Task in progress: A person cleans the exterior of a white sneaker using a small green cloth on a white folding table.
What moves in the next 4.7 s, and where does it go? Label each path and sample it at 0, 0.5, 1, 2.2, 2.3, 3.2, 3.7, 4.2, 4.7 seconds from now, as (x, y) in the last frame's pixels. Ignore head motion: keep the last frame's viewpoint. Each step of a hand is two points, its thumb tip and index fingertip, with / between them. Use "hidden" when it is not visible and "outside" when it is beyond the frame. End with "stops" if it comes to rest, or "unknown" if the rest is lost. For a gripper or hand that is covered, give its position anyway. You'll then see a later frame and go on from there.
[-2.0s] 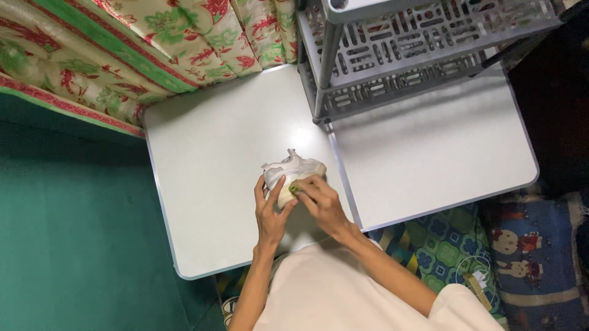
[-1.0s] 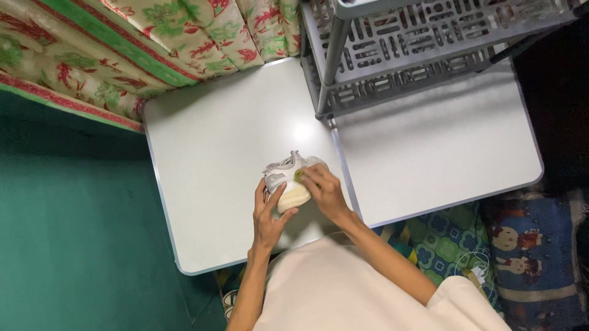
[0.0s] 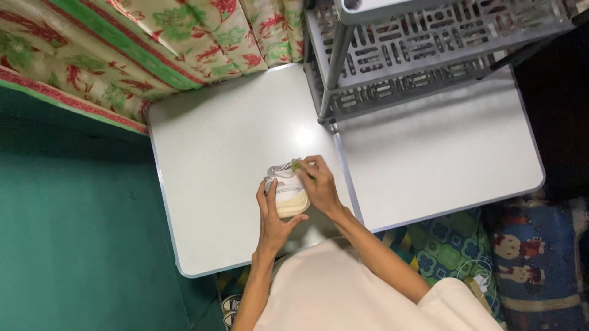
small green cloth: (295, 165) (294, 172) (285, 181) (286, 186) (284, 194) (287, 192) (292, 176) (293, 176) (287, 189)
left hand: (310, 217)/(275, 180) (307, 218)/(269, 180) (304, 216)/(269, 181) (298, 211)/(264, 181) (299, 213)/(264, 182) (301, 206)/(267, 175) (308, 213)/(275, 174) (302, 214)/(270, 181) (294, 210)/(261, 183)
right hand: (299, 172)/(295, 161) (299, 177)/(293, 167) (291, 186)/(284, 177) (290, 190)/(286, 181) (291, 199)/(284, 191) (293, 196)/(287, 186) (299, 183)/(293, 174) (297, 182)/(293, 171) (291, 195)/(287, 186)

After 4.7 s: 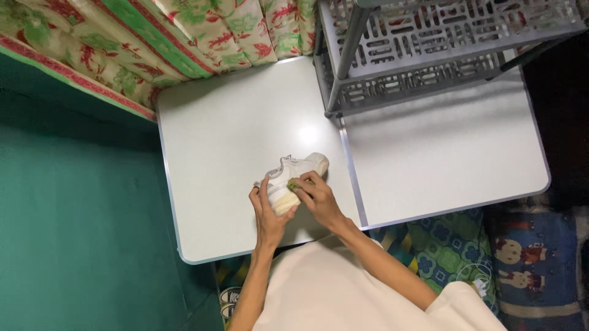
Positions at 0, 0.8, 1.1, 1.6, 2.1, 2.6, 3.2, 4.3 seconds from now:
white sneaker: (291, 182) (291, 180) (291, 179) (295, 176) (299, 175) (301, 172) (305, 175) (303, 187)
small green cloth: (293, 184) (305, 175) (303, 174) (301, 185) (315, 172) (310, 175) (311, 171) (306, 187)
left hand: (299, 205)/(267, 177) (299, 200)/(265, 173) (298, 197)/(266, 170) (291, 193)/(272, 171) (295, 191)/(276, 168) (298, 186)/(281, 165) (319, 200)/(281, 165) (317, 214)/(280, 185)
right hand: (297, 190)/(293, 181) (308, 178)/(308, 169) (307, 177)/(306, 168) (305, 190)/(302, 181) (319, 174)/(318, 167) (316, 179)/(313, 169) (317, 175)/(314, 167) (314, 195)/(309, 185)

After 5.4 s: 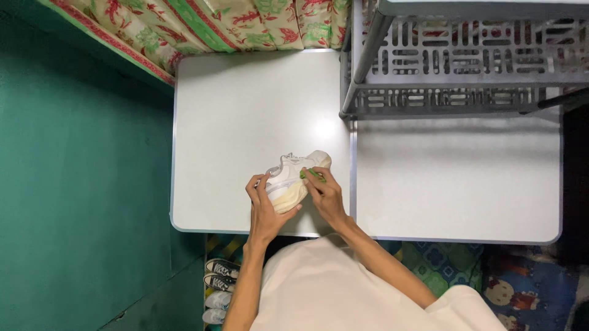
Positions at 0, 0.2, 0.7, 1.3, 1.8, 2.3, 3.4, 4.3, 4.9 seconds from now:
small green cloth: (307, 174) (308, 170) (293, 187) (307, 173) (300, 183) (304, 179) (314, 169) (305, 181) (294, 189)
left hand: (300, 208)/(267, 172) (301, 208)/(266, 173) (298, 209)/(266, 174) (300, 209)/(267, 172) (302, 209)/(269, 171) (302, 203)/(266, 171) (311, 204)/(277, 168) (317, 205)/(285, 165) (309, 211)/(285, 170)
right hand: (305, 181)/(304, 168) (309, 174)/(309, 162) (294, 192)/(290, 184) (309, 177)/(308, 167) (304, 186)/(302, 176) (305, 183)/(303, 174) (316, 171)/(313, 162) (307, 185)/(306, 174) (298, 195)/(295, 184)

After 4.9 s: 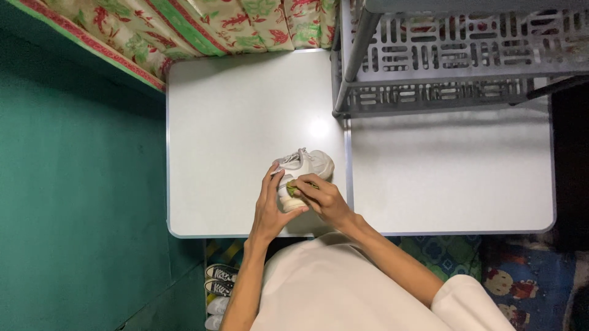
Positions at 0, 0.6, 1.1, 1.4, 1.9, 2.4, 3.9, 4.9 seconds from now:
white sneaker: (301, 177) (300, 179) (301, 179) (301, 178) (301, 177) (296, 180) (289, 182) (289, 181)
small green cloth: (293, 188) (295, 181) (297, 175) (294, 171) (298, 169) (308, 165) (291, 181) (300, 178)
left hand: (309, 209)/(283, 169) (307, 212)/(282, 173) (309, 210)/(272, 169) (312, 211)/(284, 171) (310, 209)/(279, 165) (302, 212)/(272, 172) (297, 212)/(263, 177) (299, 211)/(267, 183)
right hand: (297, 194)/(294, 183) (300, 182)/(296, 175) (302, 178)/(298, 170) (297, 173)/(291, 162) (299, 171)/(294, 159) (311, 164)/(308, 156) (296, 184)/(289, 175) (304, 182)/(299, 172)

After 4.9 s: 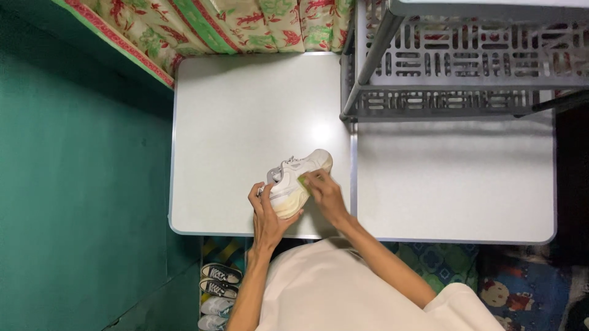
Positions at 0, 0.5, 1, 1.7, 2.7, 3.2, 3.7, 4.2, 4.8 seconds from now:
white sneaker: (294, 182) (296, 180) (297, 182) (302, 181) (308, 177) (308, 178) (308, 178) (305, 180) (297, 179)
small green cloth: (304, 180) (290, 195) (319, 174) (317, 179) (315, 189) (321, 182) (310, 191) (311, 167) (300, 158)
left hand: (302, 213)/(271, 183) (300, 212)/(272, 183) (302, 214)/(277, 184) (308, 212)/(285, 180) (314, 203)/(289, 169) (313, 210)/(290, 166) (311, 210)/(292, 167) (308, 212)/(287, 169) (294, 211)/(284, 172)
right hand: (308, 183)/(304, 174) (296, 198)/(290, 188) (322, 176)/(320, 165) (320, 182)/(316, 173) (318, 189)/(315, 180) (324, 181)/(323, 172) (312, 194)/(308, 184) (316, 168)/(312, 160) (302, 161)/(298, 153)

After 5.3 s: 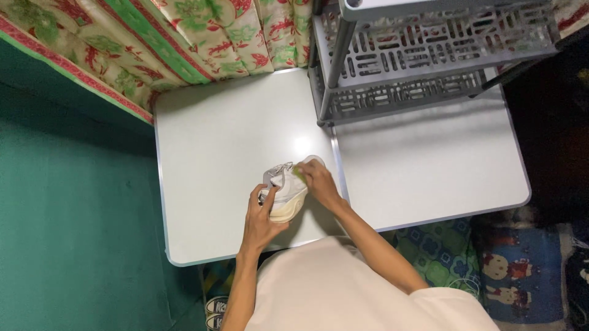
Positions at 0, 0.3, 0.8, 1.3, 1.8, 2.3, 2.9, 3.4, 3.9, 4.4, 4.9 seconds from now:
small green cloth: (298, 172) (303, 173) (309, 177) (314, 176) (291, 182) (287, 177) (288, 179) (291, 181) (284, 191) (287, 176) (288, 169)
left hand: (287, 223)/(277, 187) (285, 225)/(277, 189) (283, 229)/(287, 195) (285, 228)/(287, 191) (287, 219)/(279, 184) (287, 216)/(269, 177) (288, 216)/(266, 179) (290, 216)/(267, 175) (288, 216)/(267, 175) (288, 218)/(266, 176) (287, 224)/(271, 185)
right hand: (300, 171)/(297, 165) (307, 181)/(302, 172) (311, 178)/(308, 173) (314, 174)/(313, 169) (293, 181)/(291, 172) (291, 181)/(288, 172) (293, 183)/(288, 176) (295, 185)/(291, 174) (286, 196)/(282, 186) (289, 183)/(286, 174) (293, 170)/(289, 164)

